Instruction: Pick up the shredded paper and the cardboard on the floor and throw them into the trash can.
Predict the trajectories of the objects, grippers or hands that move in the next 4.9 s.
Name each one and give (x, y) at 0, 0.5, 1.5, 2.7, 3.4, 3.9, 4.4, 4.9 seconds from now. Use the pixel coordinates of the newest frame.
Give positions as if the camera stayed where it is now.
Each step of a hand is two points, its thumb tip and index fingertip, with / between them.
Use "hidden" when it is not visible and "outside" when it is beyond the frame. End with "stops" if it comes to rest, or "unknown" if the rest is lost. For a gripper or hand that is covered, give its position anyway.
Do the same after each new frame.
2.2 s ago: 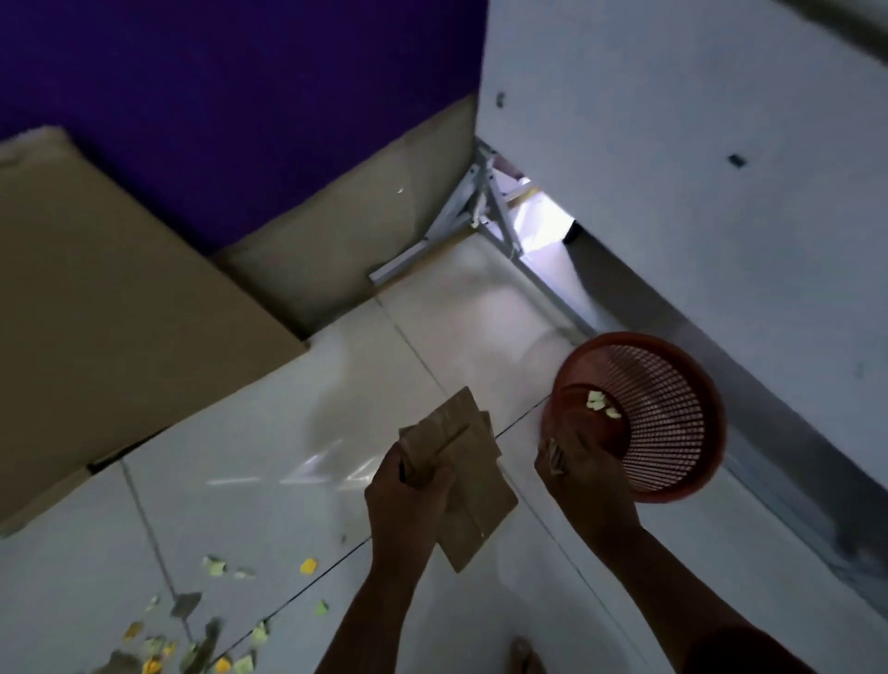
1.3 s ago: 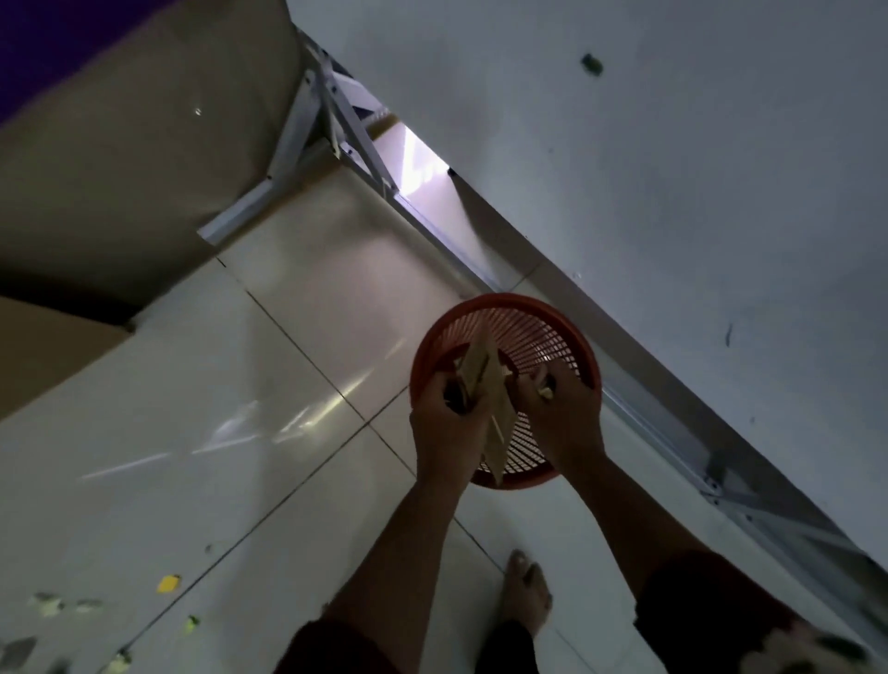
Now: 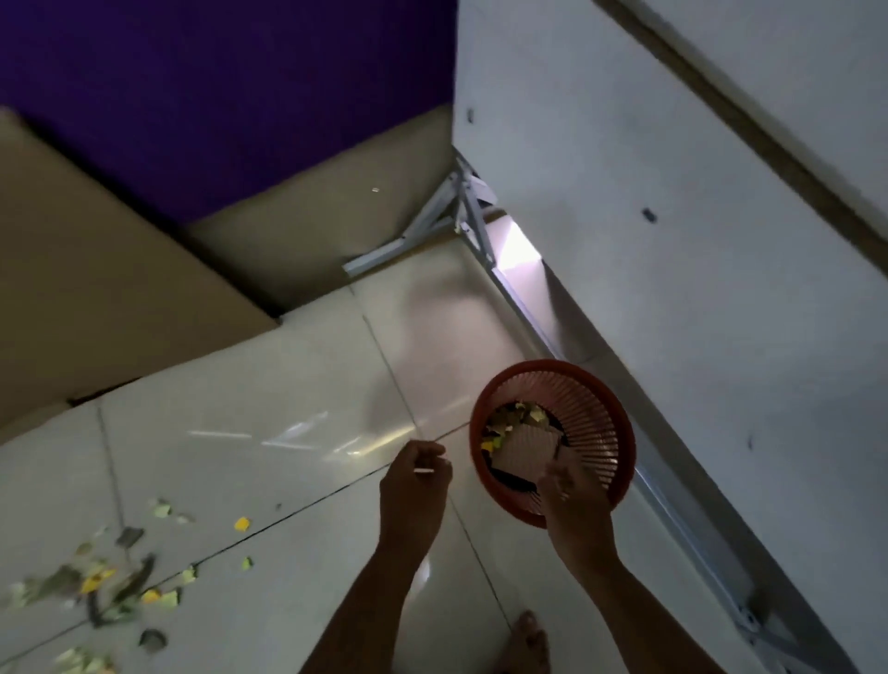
bunch of pale green paper scraps: (83, 661) (83, 661) (83, 661) outside outside outside (152, 659) (153, 670)
bunch of mixed colored paper scraps: (139, 584) (139, 584) (139, 584) (139, 584) (144, 618) (135, 652) (142, 647) (158, 639)
left hand: (446, 458)/(449, 452) outside outside outside outside outside outside outside
right hand: (535, 470)/(536, 464) (356, 619)/(362, 600) outside (204, 593)/(223, 525) outside/(124, 619) outside (130, 665)/(132, 653) (126, 668)/(148, 648)

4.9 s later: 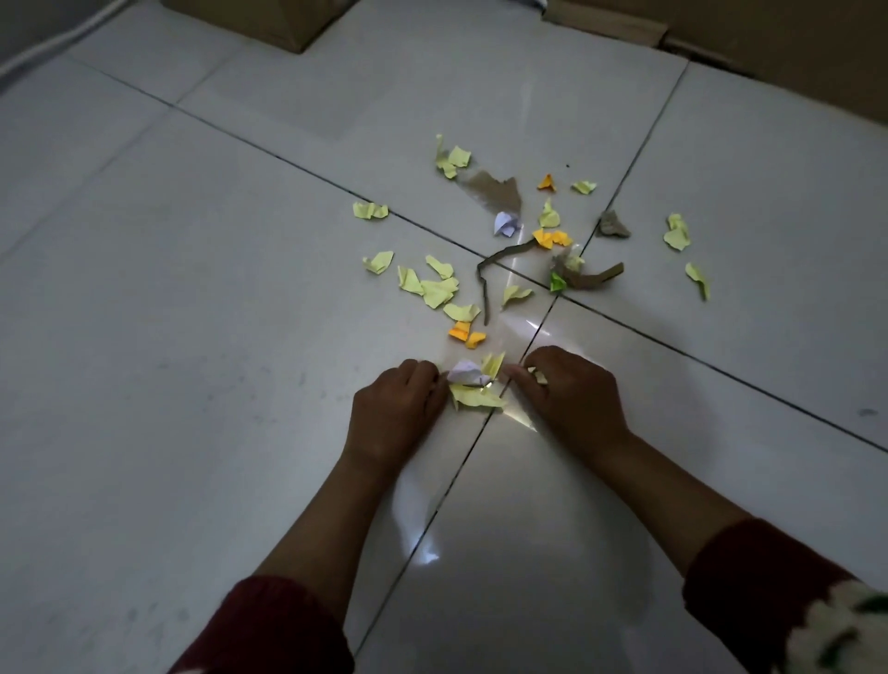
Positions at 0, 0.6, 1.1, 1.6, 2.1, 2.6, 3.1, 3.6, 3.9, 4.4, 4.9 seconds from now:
bunch of pale green paper scraps: (423, 389) (413, 392) (410, 408) (408, 410) (407, 383) (368, 298) (377, 293) (400, 271) (421, 277) (412, 266) (408, 257)
bunch of mixed colored paper scraps: (534, 375) (481, 379) (471, 355) (476, 366) (580, 344) (591, 378) (581, 379) (554, 371) (559, 367) (577, 357) (544, 273)
left hand: (437, 377)/(422, 389) (438, 375)/(428, 377) (431, 405)/(421, 405) (433, 402)/(417, 407) (437, 360)/(405, 382) (413, 300)/(365, 316) (413, 285)/(379, 272) (452, 282)/(383, 235) (450, 285)/(411, 277) (424, 266)/(408, 287) (412, 255)/(417, 251)
right hand: (509, 362)/(529, 372) (460, 386)/(472, 366) (439, 400)/(441, 334) (478, 376)/(483, 367) (589, 350)/(595, 353) (615, 378)/(614, 378) (547, 397)/(573, 338) (535, 353)/(538, 330) (541, 342)/(546, 335) (564, 318)/(573, 332) (511, 253)/(516, 236)

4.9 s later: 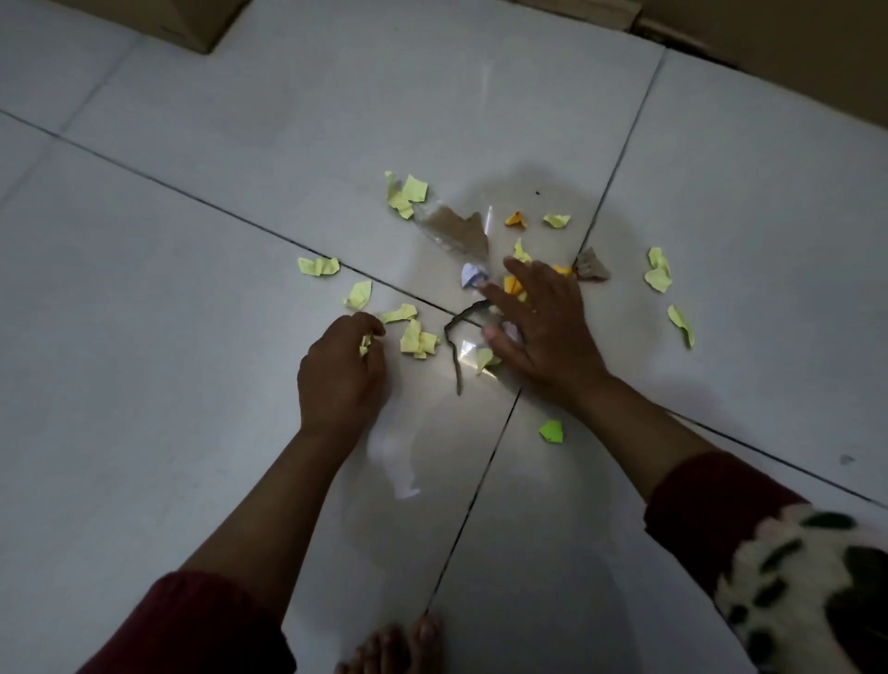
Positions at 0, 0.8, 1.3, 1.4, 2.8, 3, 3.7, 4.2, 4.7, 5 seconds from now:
bunch of pale green paper scraps: (365, 345) (319, 276) (348, 282) (384, 304) (445, 323) (452, 325) (444, 343) (446, 334) (428, 220) (418, 187)
bunch of mixed colored paper scraps: (518, 313) (501, 358) (501, 358) (501, 358) (603, 383) (591, 362) (627, 356) (601, 381) (542, 359) (540, 357)
left hand: (369, 336)/(376, 321) (333, 261)/(319, 273) (369, 255)/(344, 263) (422, 307)/(379, 280) (441, 336)/(453, 316) (459, 340)/(458, 320) (452, 343)/(450, 323) (440, 343)/(447, 321) (434, 217)/(421, 210) (425, 177)/(410, 176)
right hand: (480, 317)/(485, 286) (479, 343)/(478, 333) (485, 341)/(470, 321) (484, 341)/(469, 321) (596, 382)/(579, 372) (587, 361)/(597, 336) (615, 337)/(619, 327) (581, 357)/(589, 352) (524, 338)/(530, 332) (524, 338)/(531, 331)

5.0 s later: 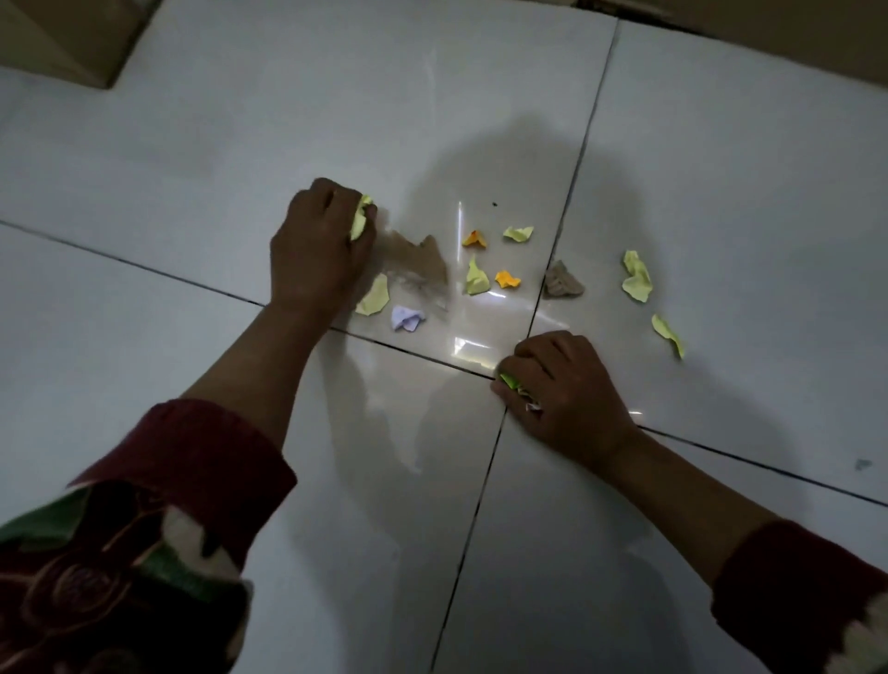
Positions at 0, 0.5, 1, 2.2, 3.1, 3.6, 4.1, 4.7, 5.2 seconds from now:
bunch of pale green paper scraps: (359, 218) (376, 223) (394, 283) (387, 339) (454, 302) (473, 297) (473, 330) (461, 347) (478, 399)
bunch of mixed colored paper scraps: (519, 391) (519, 390) (522, 388) (640, 328) (537, 306) (547, 289) (553, 354) (482, 250) (486, 283)
left hand: (364, 207)/(349, 206) (396, 239)/(383, 232) (416, 272)/(431, 243) (403, 326)/(379, 350) (467, 309)/(443, 300) (455, 311)/(455, 281) (489, 321)/(465, 312) (480, 345)/(467, 323) (479, 388)/(470, 378)
right hand: (498, 371)/(505, 362) (498, 371)/(506, 358) (500, 370)/(510, 359) (605, 321)/(628, 297) (525, 299)/(532, 286) (532, 283)/(540, 286) (532, 345)/(547, 339) (465, 261)/(466, 236) (482, 277)/(479, 265)

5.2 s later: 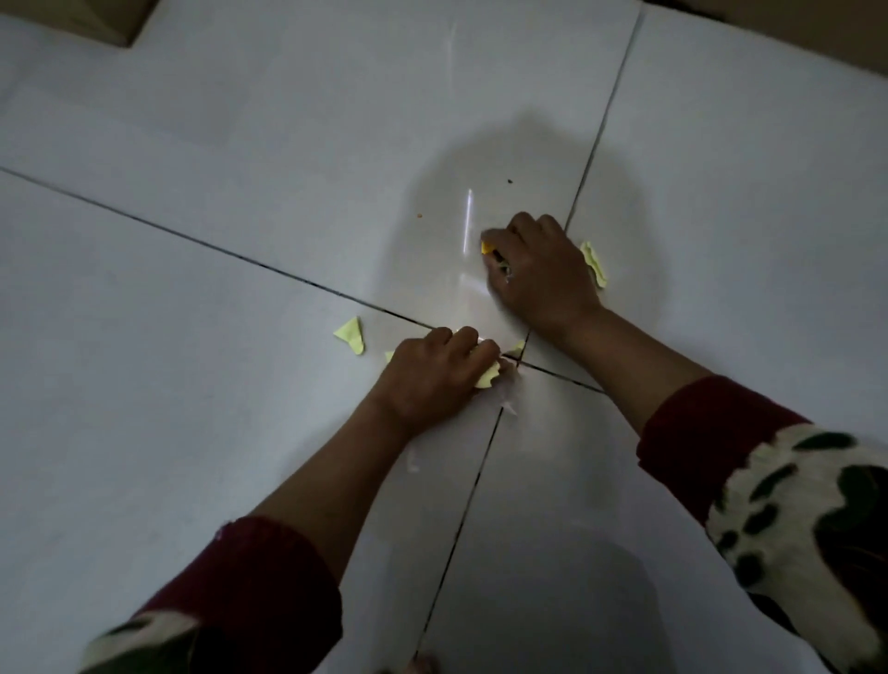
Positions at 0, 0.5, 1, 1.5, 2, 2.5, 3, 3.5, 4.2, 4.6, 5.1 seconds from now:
bunch of pale green paper scraps: (484, 372) (359, 343) (346, 339) (341, 334) (359, 333) (449, 318) outside hidden hidden hidden hidden
bunch of mixed colored paper scraps: (498, 258) (572, 301) (574, 286) (576, 324) (593, 344) (751, 355) outside hidden hidden hidden hidden
left hand: (486, 362)/(478, 351) (368, 349)/(353, 357) (346, 367)/(326, 334) (346, 361)/(325, 329) (356, 360)/(350, 332) (484, 337)/(468, 345) outside unknown
right hand: (495, 251)/(492, 240) (571, 299)/(564, 263) (580, 293)/(568, 272) (581, 328)/(565, 310) (603, 348)/(586, 336) (773, 370)/(761, 344) outside unknown

